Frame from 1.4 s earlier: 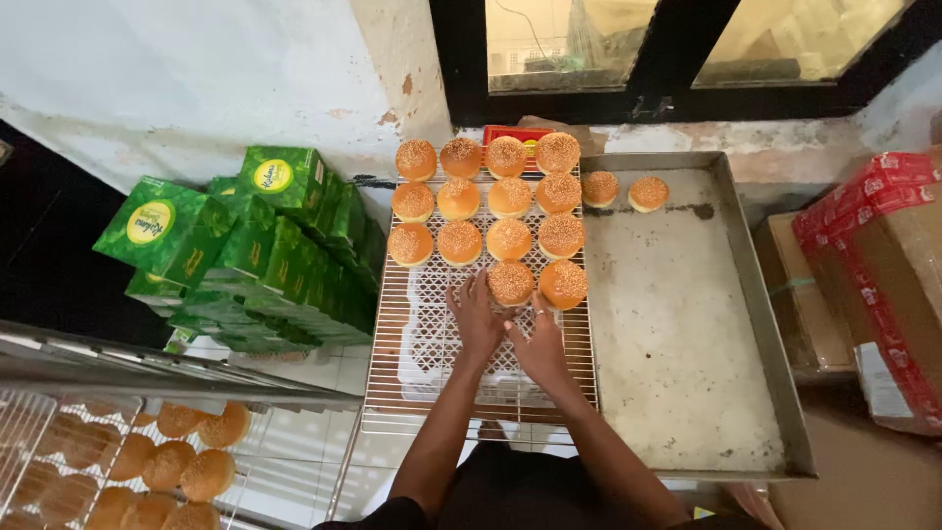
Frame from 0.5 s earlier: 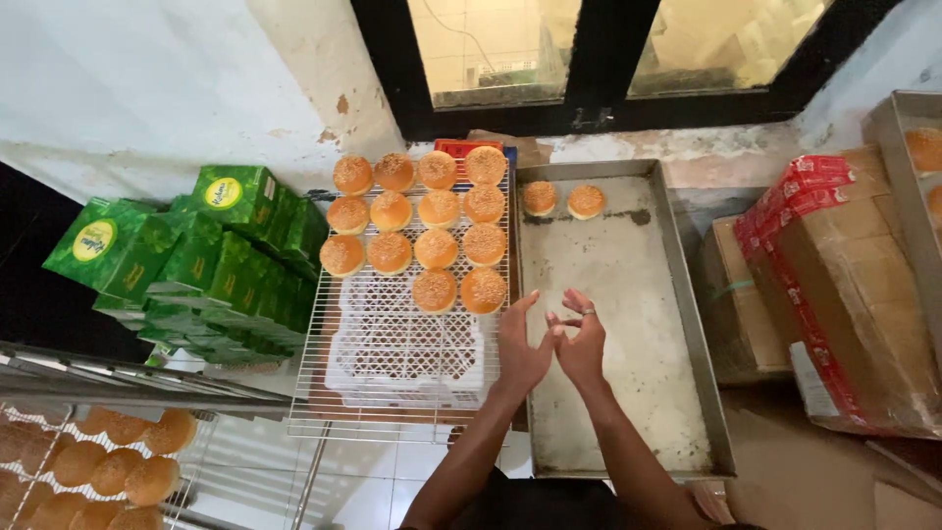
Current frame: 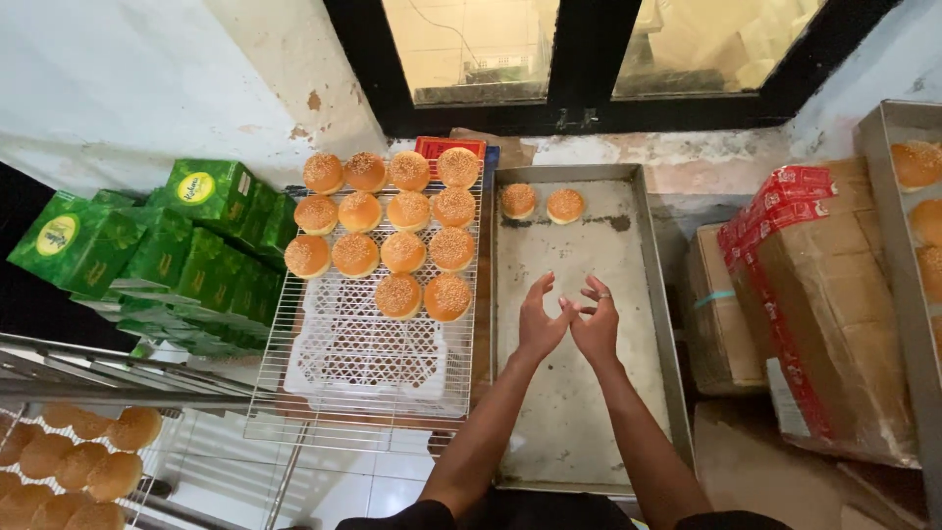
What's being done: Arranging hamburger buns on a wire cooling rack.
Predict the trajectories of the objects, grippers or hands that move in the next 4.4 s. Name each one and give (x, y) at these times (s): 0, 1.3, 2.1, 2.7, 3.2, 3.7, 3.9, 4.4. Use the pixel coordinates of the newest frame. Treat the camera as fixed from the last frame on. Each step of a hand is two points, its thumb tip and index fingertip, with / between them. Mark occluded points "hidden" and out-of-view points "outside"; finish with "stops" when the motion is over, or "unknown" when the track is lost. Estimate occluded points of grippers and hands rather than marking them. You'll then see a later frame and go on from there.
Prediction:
sesame bun: (565, 205) (565, 205) (560, 199) (577, 250) (532, 287) (437, 312) (407, 318) (358, 326)
left hand: (578, 304)/(550, 273) (576, 220)/(541, 199) (569, 225)/(543, 195) (583, 277)/(556, 248) (535, 312)/(507, 280) (446, 338)/(412, 310) (415, 346)/(383, 316) (368, 352)/(336, 323)
right hand: (561, 299)/(590, 275) (563, 224)/(592, 189) (567, 225)/(580, 189) (570, 276)/(600, 246) (531, 313)/(559, 280) (445, 337)/(467, 299) (414, 343)/(439, 307) (366, 352)/(388, 315)

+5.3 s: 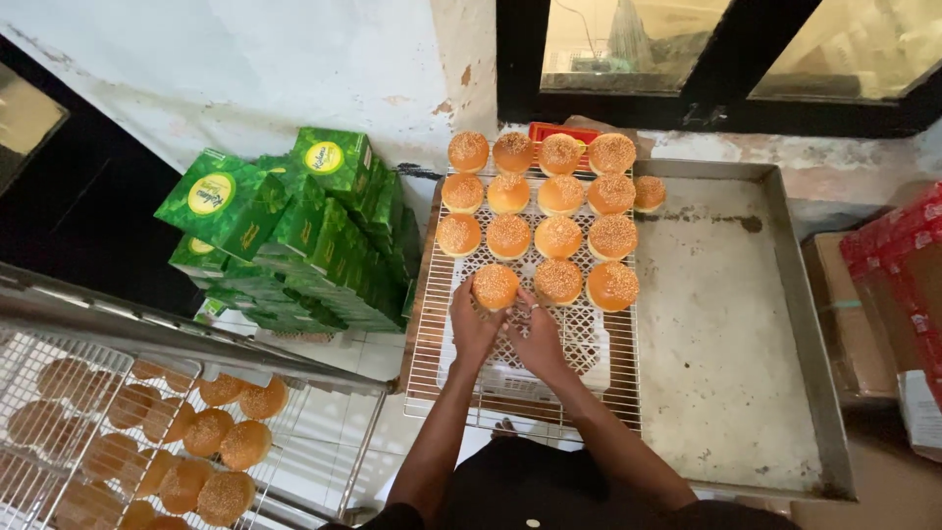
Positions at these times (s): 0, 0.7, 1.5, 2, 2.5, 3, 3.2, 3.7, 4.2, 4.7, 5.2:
sesame bun: (495, 287) (504, 282) (504, 283) (506, 282) (507, 283) (508, 283) (509, 283) (508, 285) (508, 273) stops
left hand: (510, 309)/(474, 274) (515, 309)/(480, 268) (522, 311)/(479, 271) (524, 309)/(479, 269) (524, 311)/(478, 270) (526, 309)/(479, 270) (526, 310)/(480, 271) (525, 315)/(478, 274) (561, 325)/(527, 301) (728, 348)/(704, 310) (748, 310)/(711, 283)
right hand: (504, 327)/(521, 285) (509, 322)/(529, 284) (542, 311)/(572, 261) (542, 310)/(572, 279) (591, 307)/(642, 272) (595, 310)/(645, 271) (597, 311)/(648, 273) (601, 318)/(650, 274) (638, 345)/(687, 297) (710, 334)/(756, 295) (733, 310)/(775, 271)

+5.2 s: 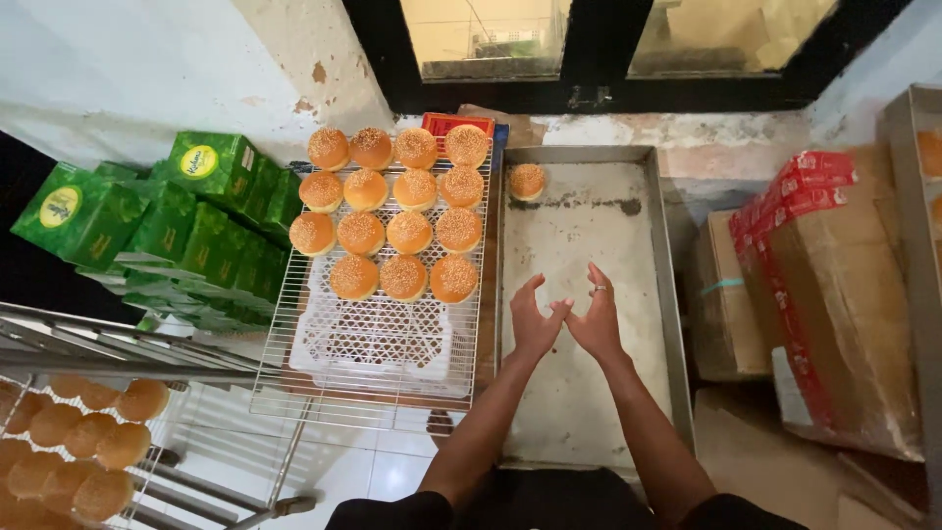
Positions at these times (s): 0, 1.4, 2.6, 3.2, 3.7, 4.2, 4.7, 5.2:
sesame bun: (525, 181) (520, 177) (523, 196) (550, 251) (531, 283) (491, 304) (434, 303) (357, 305)
left hand: (569, 302)/(540, 277) (540, 192)/(504, 178) (536, 208)/(506, 187) (557, 268)/(530, 238) (515, 314)/(497, 273) (466, 329)/(457, 297) (415, 331)/(397, 299) (340, 333)/(318, 306)
right hand: (551, 304)/(592, 263) (530, 201)/(550, 166) (534, 208)/(541, 182) (550, 274)/(577, 238) (523, 310)/(557, 269) (480, 334)/(514, 291) (419, 335)/(450, 289) (346, 335)/(370, 290)

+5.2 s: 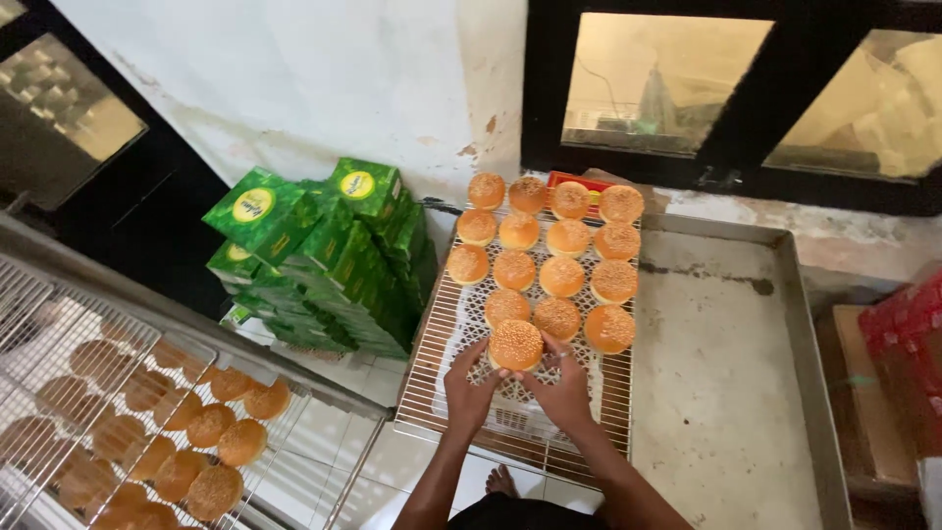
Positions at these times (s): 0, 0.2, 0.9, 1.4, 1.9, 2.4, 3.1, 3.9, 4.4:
sesame bun: (515, 344) (482, 339) (456, 313) (453, 314) (454, 311) stops
left hand: (506, 371)/(485, 339) (475, 363)/(454, 335) (447, 332)/(434, 303) (463, 343)/(424, 292) (464, 340)/(429, 289) (461, 337)/(427, 287) (464, 337)/(424, 294) (462, 338)/(429, 285) (458, 330)/(432, 283)
right hand: (516, 374)/(543, 332) (481, 365)/(509, 327) (457, 338)/(478, 302) (487, 327)/(513, 294) (484, 332)/(515, 288) (489, 337)/(514, 291) (539, 350)/(555, 301) (486, 345)/(513, 290) (486, 330)/(519, 286)

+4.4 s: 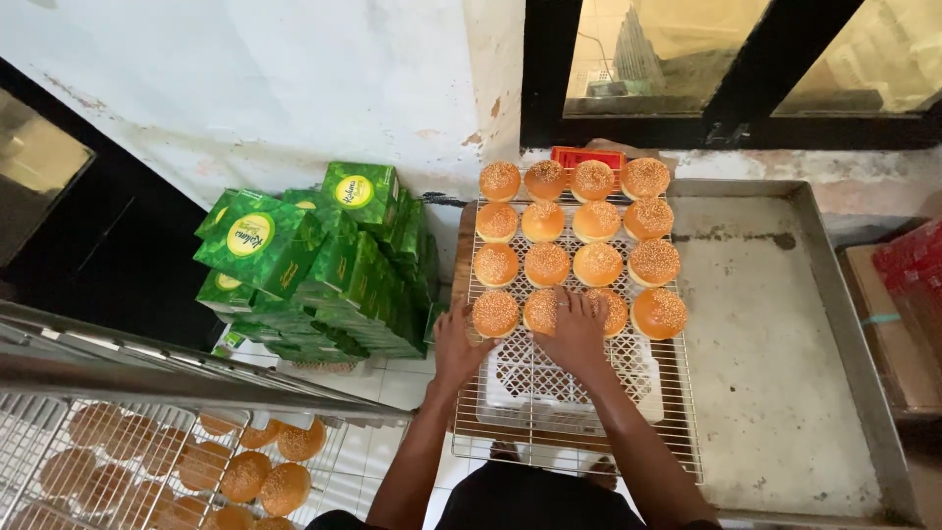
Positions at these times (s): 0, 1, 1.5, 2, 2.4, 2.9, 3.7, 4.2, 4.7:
sesame bun: (658, 314) (658, 314) (658, 314) (658, 314) (658, 314) (670, 317) (677, 321) (687, 317) (687, 317)
left hand: (500, 341)/(464, 295) (503, 283)/(479, 247) (502, 285)/(475, 251) (557, 337)/(529, 305) (581, 336)/(552, 297) (648, 350)/(648, 295) (640, 322)/(641, 290) (665, 284)/(650, 251) (658, 287)/(646, 255)
right hand: (531, 337)/(559, 286) (530, 278)/(554, 240) (541, 279)/(567, 241) (582, 330)/(596, 292) (610, 317)/(626, 287) (662, 340)/(683, 287) (681, 310)/(695, 279) (667, 276)/(677, 247) (666, 283)/(678, 252)

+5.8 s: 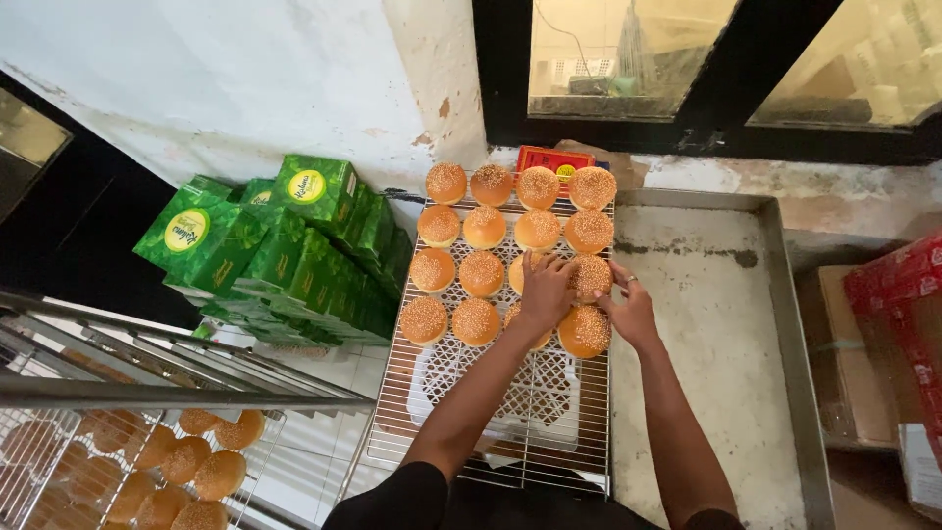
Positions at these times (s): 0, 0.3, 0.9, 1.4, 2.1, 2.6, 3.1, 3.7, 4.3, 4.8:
left hand: (576, 294)/(576, 262) (576, 255)/(567, 226) (575, 248)/(565, 219) (532, 278)/(513, 272) (503, 325)/(467, 288) (486, 341)/(465, 302) (484, 335)/(457, 300) (413, 268)/(407, 258) stops
right hand: (595, 291)/(611, 260) (601, 249)/(618, 227) (591, 247)/(614, 223) (540, 312)/(565, 283) (510, 352)/(544, 300) (510, 344)/(545, 298) (502, 343)/(542, 294) (457, 291)/(466, 262) (433, 279)/(442, 246) (429, 278)/(445, 249)

